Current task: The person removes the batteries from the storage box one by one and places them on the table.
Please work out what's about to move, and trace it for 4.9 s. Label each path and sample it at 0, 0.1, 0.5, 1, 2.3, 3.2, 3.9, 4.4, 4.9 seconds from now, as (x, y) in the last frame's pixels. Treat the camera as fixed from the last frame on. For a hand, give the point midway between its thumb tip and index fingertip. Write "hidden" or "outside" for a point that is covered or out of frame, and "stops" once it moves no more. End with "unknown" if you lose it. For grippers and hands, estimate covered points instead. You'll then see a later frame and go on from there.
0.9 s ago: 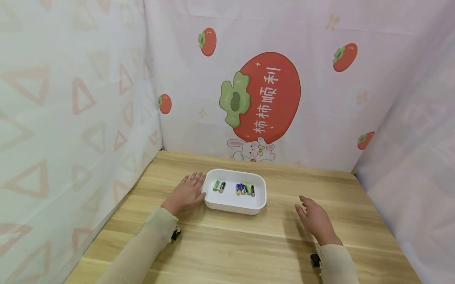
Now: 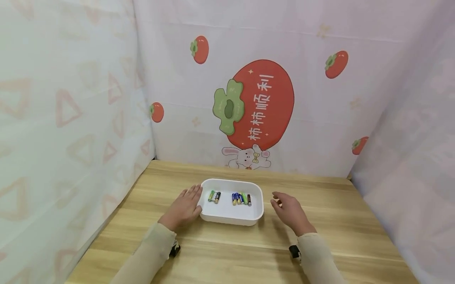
red and black battery: (250, 200) (250, 200) (250, 200) (250, 200) (242, 198) (238, 197) (240, 198) (239, 196) (239, 191)
right hand: (273, 198) (270, 197) (256, 188) (249, 188) (242, 200) (240, 200) (239, 199) (238, 195) (237, 189)

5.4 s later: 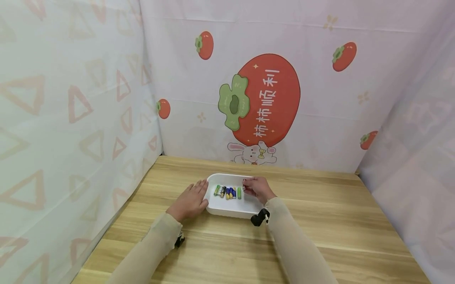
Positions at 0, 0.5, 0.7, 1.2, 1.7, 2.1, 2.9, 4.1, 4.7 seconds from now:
red and black battery: (245, 185) (248, 183) (250, 184) (256, 184) (262, 184) (268, 186) (279, 190) (287, 197) (288, 198)
right hand: (243, 183) (247, 181) (248, 181) (255, 181) (261, 181) (268, 182) (279, 186) (287, 194) (289, 195)

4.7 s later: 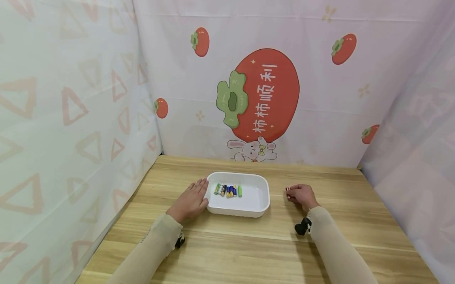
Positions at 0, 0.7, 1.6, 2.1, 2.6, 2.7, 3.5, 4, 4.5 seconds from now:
right hand: (289, 191) (289, 193) (289, 194) (290, 195) (291, 193) (292, 191) (282, 182) (275, 179) (268, 177)

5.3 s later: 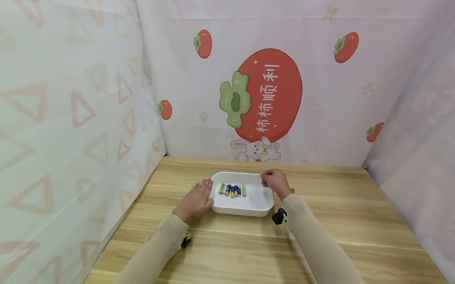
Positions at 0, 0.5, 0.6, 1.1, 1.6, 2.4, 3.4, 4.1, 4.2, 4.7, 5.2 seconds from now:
right hand: (262, 177) (256, 178) (255, 178) (250, 181) (247, 184) (244, 188) (243, 193) (244, 194) (244, 194) (243, 190) (242, 188)

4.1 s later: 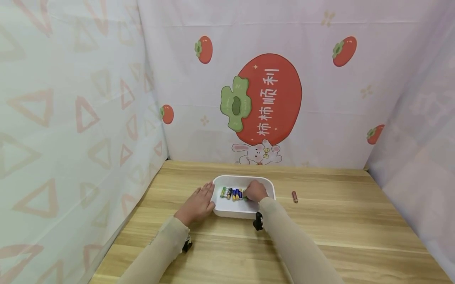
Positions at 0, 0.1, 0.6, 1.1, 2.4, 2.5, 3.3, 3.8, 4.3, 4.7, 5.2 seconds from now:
green battery: (245, 195) (245, 195) (246, 193) (244, 191) (248, 189) (248, 189) (251, 187) (257, 187) (261, 186) (264, 186) (269, 187)
right hand: (245, 197) (245, 197) (245, 193) (243, 190) (247, 189) (247, 189) (251, 186) (257, 185) (261, 184) (265, 184) (269, 184)

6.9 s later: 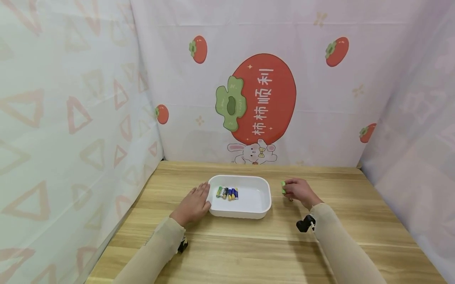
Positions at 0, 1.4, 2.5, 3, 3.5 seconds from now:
green battery: (284, 188) (294, 192) stops
right hand: (284, 186) (294, 191) stops

